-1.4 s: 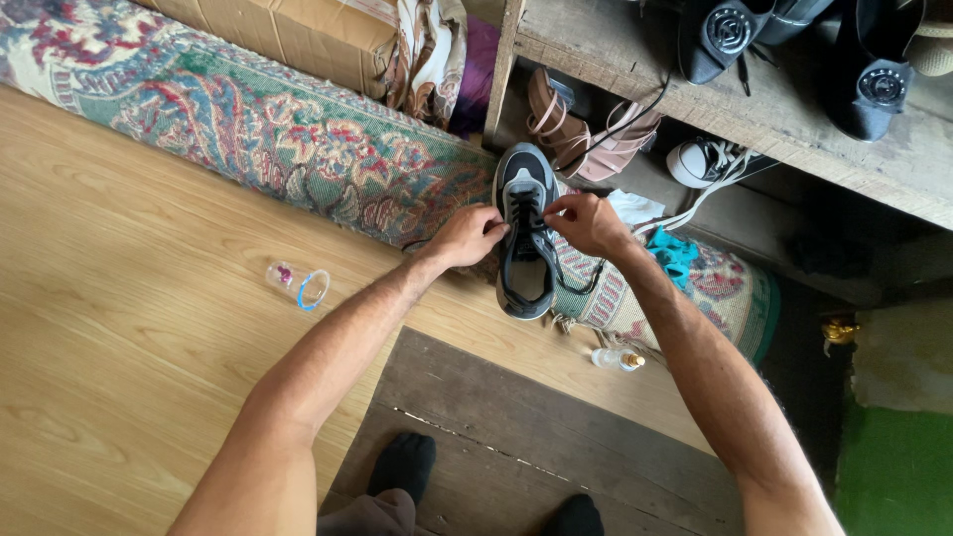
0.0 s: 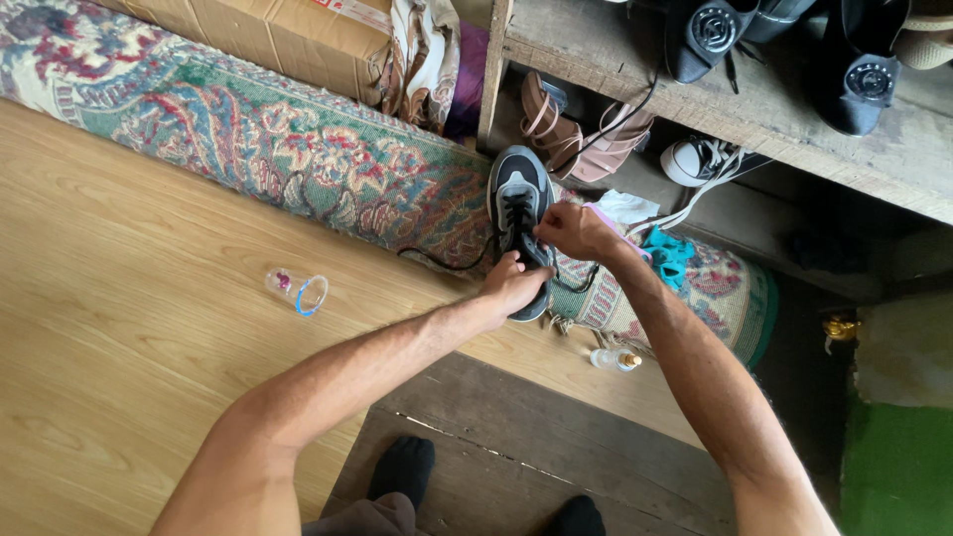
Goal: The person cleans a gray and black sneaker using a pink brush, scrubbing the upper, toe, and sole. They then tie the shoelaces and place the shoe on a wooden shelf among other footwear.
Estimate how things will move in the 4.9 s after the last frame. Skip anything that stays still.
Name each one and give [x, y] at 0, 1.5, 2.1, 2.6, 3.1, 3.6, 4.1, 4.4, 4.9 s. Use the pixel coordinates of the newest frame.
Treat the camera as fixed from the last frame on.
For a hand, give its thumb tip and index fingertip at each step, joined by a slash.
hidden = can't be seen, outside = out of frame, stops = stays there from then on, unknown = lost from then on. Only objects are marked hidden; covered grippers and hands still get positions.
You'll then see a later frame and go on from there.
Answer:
gray and black sneaker: [521, 231] [520, 229] [515, 211] [517, 218] [517, 217] [517, 219] [517, 220] [521, 223] [520, 231]
left hand: [551, 270]/[532, 262] [523, 253]/[514, 249] [494, 233]/[484, 222] [507, 244]/[496, 233] [512, 237]/[505, 202] [511, 240]/[505, 206] [504, 237]/[505, 199] [528, 201]/[523, 213] [566, 236]/[556, 229]
right hand: [538, 231]/[547, 235] [546, 232]/[565, 247] [540, 237]/[544, 250] [536, 273]/[543, 285] [534, 281]/[544, 291] [535, 284]/[543, 293] [534, 271]/[535, 280] [550, 214]/[541, 219] [577, 165]/[569, 160]

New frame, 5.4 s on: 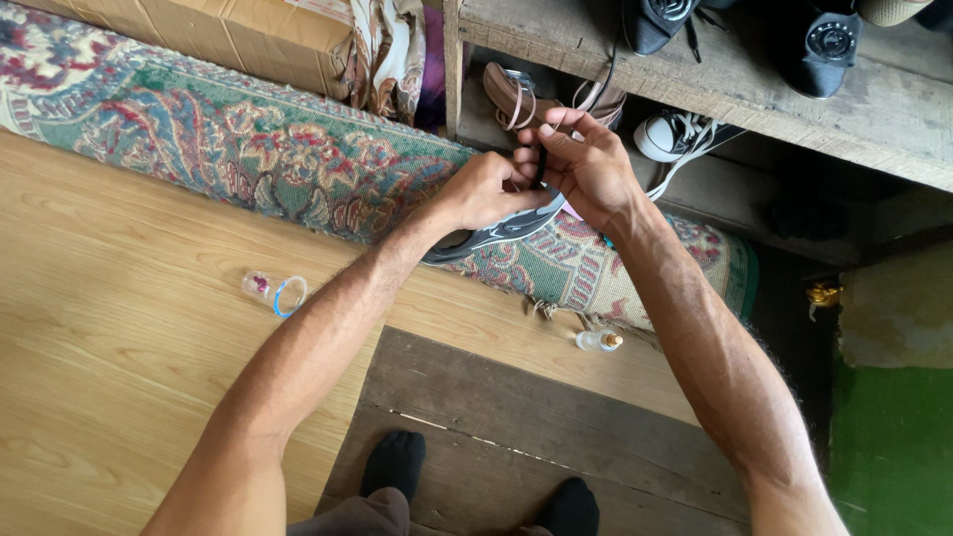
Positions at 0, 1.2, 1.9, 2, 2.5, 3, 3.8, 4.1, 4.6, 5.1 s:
left hand: [544, 204]/[525, 201] [421, 197]/[400, 197] [508, 207]/[494, 216] [501, 213]/[489, 211] [476, 213]/[490, 209] [483, 221]/[490, 211] [440, 157]/[442, 158] [435, 137]/[439, 140] [438, 151]/[437, 154] [402, 178]/[409, 182]
right hand: [549, 129]/[549, 117] [527, 218]/[521, 208] [515, 202]/[508, 199] [520, 209]/[519, 208] [510, 217]/[516, 216] [503, 226]/[508, 223] [511, 224]/[516, 215] [514, 221]/[509, 202] [513, 202]/[512, 182] [524, 219]/[514, 199]

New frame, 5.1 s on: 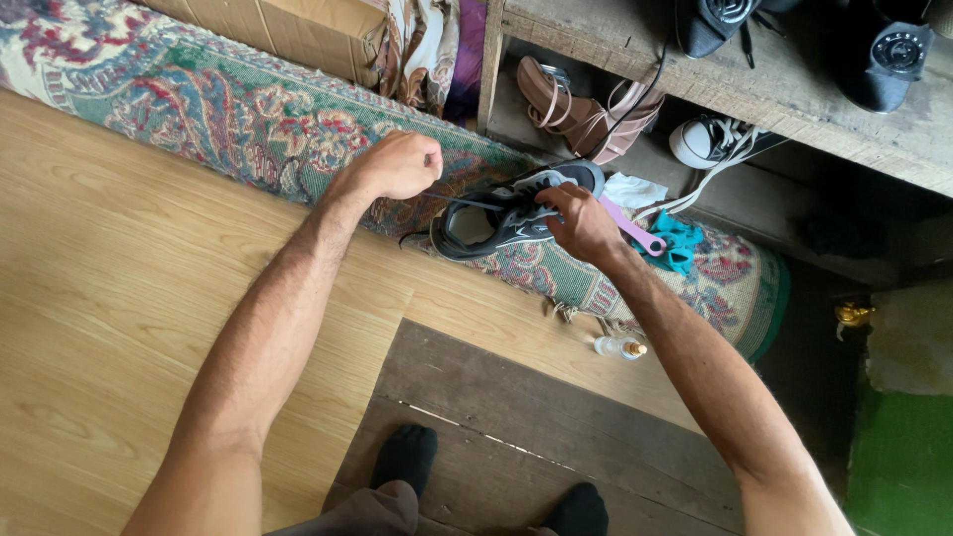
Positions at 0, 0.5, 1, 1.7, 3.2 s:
left hand: [428, 171]/[435, 175] [445, 216]/[444, 219] [493, 222]/[482, 210] [501, 244]/[468, 192] [498, 198]/[490, 167]
right hand: [549, 219]/[540, 198] [553, 218]/[543, 198] [565, 218]/[563, 187] [571, 221]/[572, 183] [572, 211]/[569, 179]

